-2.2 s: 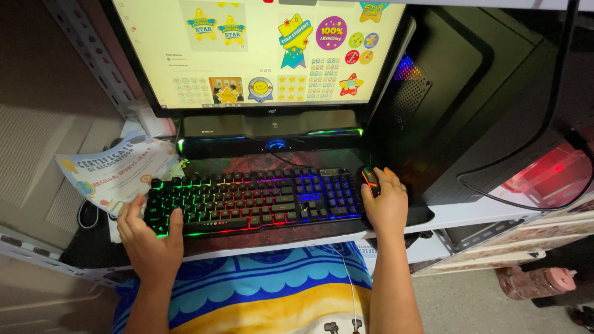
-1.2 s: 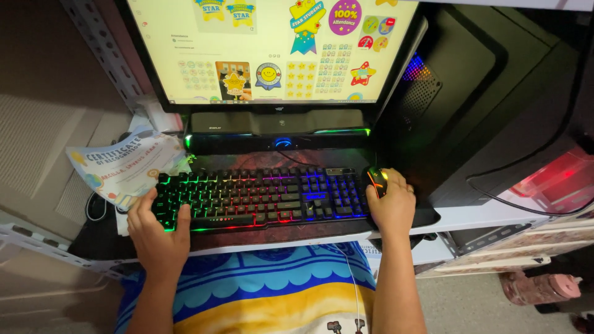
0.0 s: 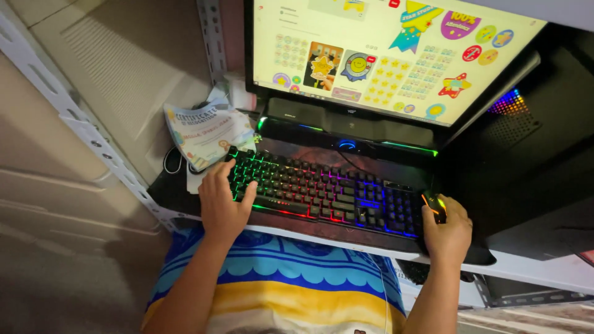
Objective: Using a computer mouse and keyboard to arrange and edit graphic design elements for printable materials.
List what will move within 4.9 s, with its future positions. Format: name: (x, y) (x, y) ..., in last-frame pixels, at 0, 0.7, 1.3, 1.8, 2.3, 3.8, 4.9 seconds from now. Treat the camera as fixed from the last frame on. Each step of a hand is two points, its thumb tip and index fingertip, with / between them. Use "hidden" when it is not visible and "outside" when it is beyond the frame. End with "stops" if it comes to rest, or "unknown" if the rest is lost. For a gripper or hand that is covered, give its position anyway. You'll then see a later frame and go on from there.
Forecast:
right hand: (425, 207)/(441, 195) (422, 206)/(435, 194) (426, 207)/(437, 195) (424, 208)/(434, 195) (422, 207)/(427, 196) (426, 208)/(436, 197) (426, 207)/(435, 196)

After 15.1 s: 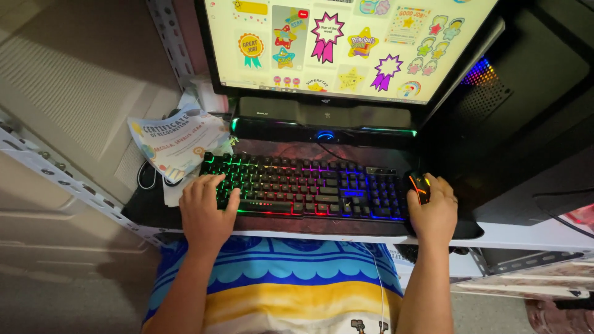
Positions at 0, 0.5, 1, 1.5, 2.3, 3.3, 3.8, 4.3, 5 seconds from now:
left hand: (237, 191)/(225, 177) (236, 191)/(225, 178) (238, 191)/(224, 178) (236, 191)/(224, 177) (237, 190)/(223, 176) (234, 190)/(221, 177) (230, 191)/(218, 179) (225, 194)/(214, 180) (223, 196)/(206, 180)

